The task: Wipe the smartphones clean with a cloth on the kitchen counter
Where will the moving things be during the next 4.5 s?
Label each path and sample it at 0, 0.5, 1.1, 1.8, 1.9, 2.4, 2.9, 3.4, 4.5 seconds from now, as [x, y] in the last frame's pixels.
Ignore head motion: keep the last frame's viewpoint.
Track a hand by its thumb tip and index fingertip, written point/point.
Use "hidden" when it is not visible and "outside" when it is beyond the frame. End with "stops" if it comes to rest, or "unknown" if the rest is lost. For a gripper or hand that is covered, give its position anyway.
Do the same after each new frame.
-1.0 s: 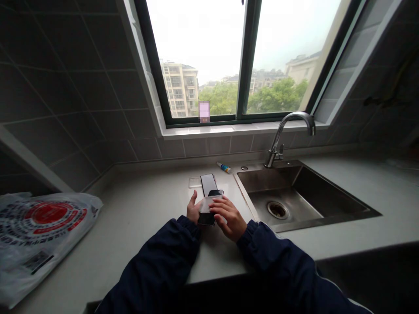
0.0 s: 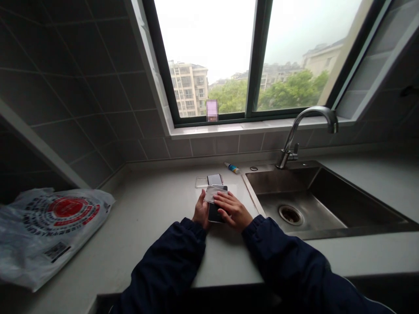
pink smartphone: [217, 206] [216, 204] [211, 193] [207, 190] [206, 190] [204, 189] [206, 190] [208, 191] [209, 192]
small white cloth: [214, 193] [213, 187] [216, 192] [223, 202] [224, 203] [218, 192] [220, 197] [221, 197] [224, 207]
left hand: [205, 189]/[222, 189] [208, 192]/[217, 188] [211, 192]/[210, 183] [204, 189]/[205, 188] [204, 189]/[204, 187] [205, 193]/[197, 186] [208, 195]/[198, 185] [211, 197]/[200, 184] [206, 189]/[208, 185]
right hand: [220, 211]/[212, 201] [222, 202]/[214, 193] [221, 203]/[215, 193] [223, 199]/[219, 195] [222, 198]/[219, 194] [225, 195]/[218, 188] [227, 193]/[220, 189] [228, 192]/[221, 189] [226, 194]/[221, 195]

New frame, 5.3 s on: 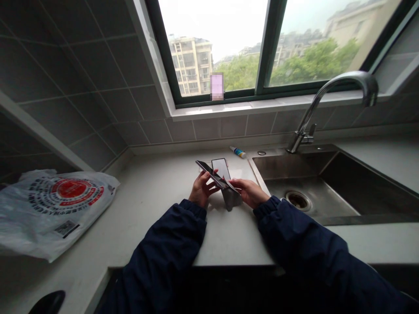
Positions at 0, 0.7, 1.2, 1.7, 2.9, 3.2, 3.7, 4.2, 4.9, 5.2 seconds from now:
pink smartphone: [217, 177] [213, 178] [215, 180] [219, 187] [221, 186] [220, 186] [220, 189] [224, 189] [226, 191] [226, 193]
small white cloth: [230, 197] [229, 192] [213, 184] [221, 169] [238, 178] [220, 176] [223, 173] [226, 173] [228, 174] [227, 171]
left hand: [209, 173]/[212, 171] [207, 173]/[211, 173] [209, 176]/[223, 177] [214, 177]/[221, 174] [215, 176]/[227, 176] [216, 177]/[219, 177] [218, 177]/[223, 173] [222, 180]/[229, 175] [224, 181]/[233, 177] [224, 179]/[234, 178]
right hand: [230, 182]/[227, 182] [229, 181]/[224, 180] [217, 207]/[209, 189] [221, 186]/[215, 172] [238, 169]/[239, 175] [225, 188]/[221, 187] [225, 186]/[219, 172] [228, 180]/[225, 165] [233, 176]/[229, 165] [231, 180]/[224, 172]

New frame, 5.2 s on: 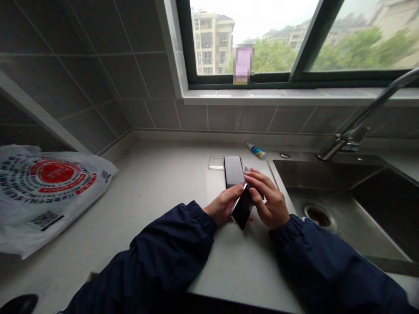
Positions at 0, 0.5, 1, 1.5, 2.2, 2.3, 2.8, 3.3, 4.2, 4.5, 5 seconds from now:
pink smartphone: [243, 205] [243, 206] [243, 201] [241, 197] [230, 187] [229, 186] [230, 187] [234, 192] [228, 185] [232, 190] [237, 196]
small white cloth: [249, 177] [253, 183] [256, 188] [254, 185] [240, 181] [238, 182] [239, 181] [244, 180] [235, 187] [241, 180] [244, 183]
left hand: [244, 187]/[255, 186] [244, 191]/[254, 188] [246, 190]/[257, 189] [235, 184]/[249, 183] [220, 173]/[237, 173] [216, 172]/[234, 171] [217, 171]/[237, 171] [222, 173]/[244, 177] [214, 171]/[235, 170] [218, 174]/[240, 175] [224, 175]/[250, 181]
right hand: [253, 191]/[245, 178] [249, 199]/[240, 192] [260, 184]/[251, 171] [260, 180]/[253, 170] [243, 196]/[242, 172] [241, 199]/[240, 175] [240, 198]/[241, 173] [244, 194]/[250, 167] [240, 200]/[238, 177] [243, 193]/[244, 169] [245, 189]/[241, 176]

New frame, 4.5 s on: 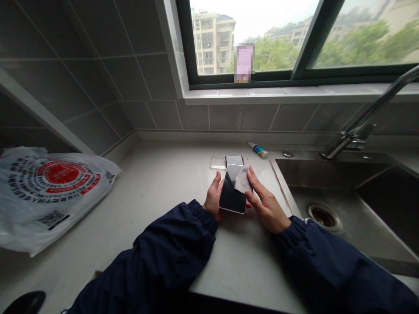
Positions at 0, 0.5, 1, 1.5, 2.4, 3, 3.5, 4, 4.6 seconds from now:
pink smartphone: [234, 189] [239, 196] [240, 198] [240, 202] [240, 203] [239, 203] [239, 203] [238, 201] [239, 195]
small white cloth: [243, 180] [246, 183] [238, 188] [240, 184] [239, 184] [237, 183] [238, 184] [239, 185] [233, 201]
left hand: [220, 174]/[242, 174] [226, 175]/[252, 180] [226, 175]/[251, 179] [230, 176]/[256, 183] [229, 176]/[255, 185] [228, 177]/[255, 184] [229, 176]/[254, 182] [227, 175]/[253, 180] [222, 173]/[249, 181]
right hand: [246, 192]/[246, 169] [248, 189]/[243, 176] [238, 207]/[230, 186] [243, 195]/[239, 175] stops

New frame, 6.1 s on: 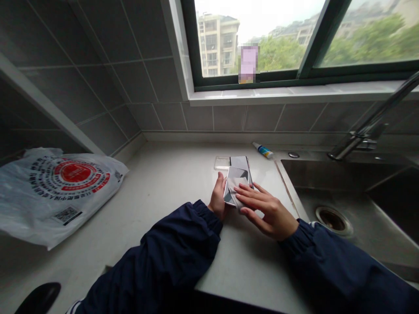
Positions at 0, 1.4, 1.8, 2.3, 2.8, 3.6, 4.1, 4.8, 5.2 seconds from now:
pink smartphone: [237, 187] [242, 174] [250, 172] [241, 184] [242, 188] [245, 189] [236, 181] stops
small white cloth: [239, 189] [252, 196] [262, 187] [256, 193] [260, 189] [259, 191] [249, 181] [253, 184] [253, 185]
left hand: [221, 172]/[244, 171] [228, 172]/[230, 163] [239, 176]/[237, 174] [256, 202]/[247, 167] [258, 209]/[248, 171] [259, 212]/[254, 176] [252, 194]/[240, 171] [249, 189]/[236, 166] [249, 189]/[235, 166]
right hand: [244, 210]/[233, 197] [258, 193]/[248, 178] [268, 178]/[265, 172] [258, 182]/[254, 180] [260, 179]/[257, 178] [258, 181]/[258, 185] [252, 191]/[245, 179] [252, 193]/[252, 191] [252, 198]/[252, 197]

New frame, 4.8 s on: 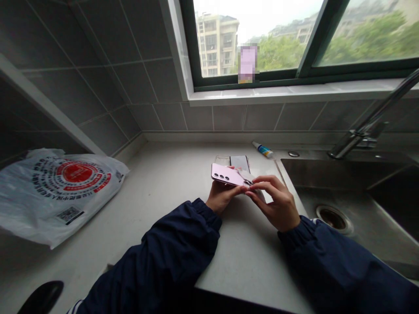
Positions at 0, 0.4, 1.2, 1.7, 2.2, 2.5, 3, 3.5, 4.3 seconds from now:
pink smartphone: [233, 177] [233, 177] [234, 178] [234, 177] [234, 176] [233, 176] [238, 179] [237, 177] [242, 184]
small white cloth: [251, 183] [251, 184] [249, 182] [247, 185] [246, 182] [249, 191] [251, 186] [252, 188] [248, 184]
left hand: [248, 188]/[235, 166] [247, 188]/[234, 165] [248, 189]/[237, 169] [245, 187]/[238, 169] [244, 184]/[237, 169] [243, 183]/[235, 169] [248, 188]/[238, 169] [244, 184]/[234, 167] [249, 191]/[248, 179]
right hand: [250, 192]/[251, 189] [251, 197]/[251, 196] [249, 196]/[242, 180] [245, 204]/[241, 179] [246, 201]/[242, 177] [251, 199]/[243, 177] [254, 193]/[244, 177] [255, 197]/[242, 180] [260, 205]/[242, 183]

